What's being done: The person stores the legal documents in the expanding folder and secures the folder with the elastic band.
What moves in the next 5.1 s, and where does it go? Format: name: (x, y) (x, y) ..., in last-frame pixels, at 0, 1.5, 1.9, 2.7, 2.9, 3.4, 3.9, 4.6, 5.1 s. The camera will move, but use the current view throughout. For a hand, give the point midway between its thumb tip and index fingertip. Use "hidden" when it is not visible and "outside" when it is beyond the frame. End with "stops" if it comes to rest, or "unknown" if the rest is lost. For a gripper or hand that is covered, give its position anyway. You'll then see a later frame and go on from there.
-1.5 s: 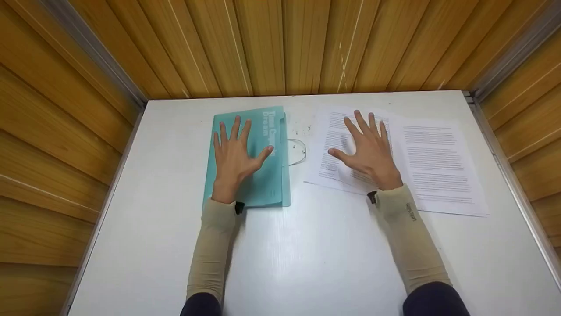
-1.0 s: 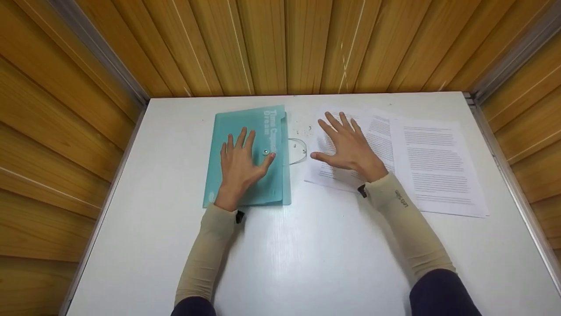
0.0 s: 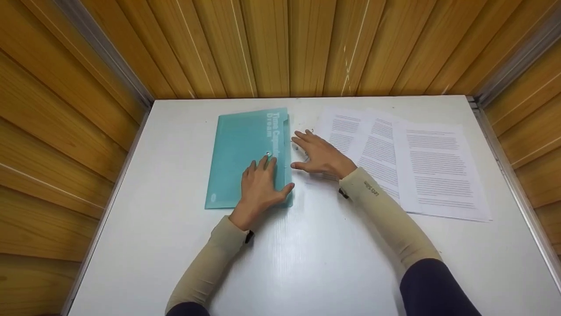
left hand: (288, 173) (284, 176) (281, 174) (266, 164) (262, 166) (253, 160) (240, 154) (229, 151) (232, 152)

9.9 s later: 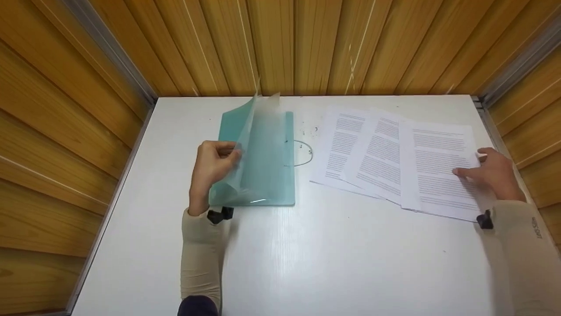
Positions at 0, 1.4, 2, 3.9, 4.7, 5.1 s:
stack of printed documents: (443, 170) (442, 170) (440, 165) (418, 145) (393, 138) (384, 133)
right hand: (473, 164) (489, 166) (490, 166) (458, 149) (437, 140) (429, 135)

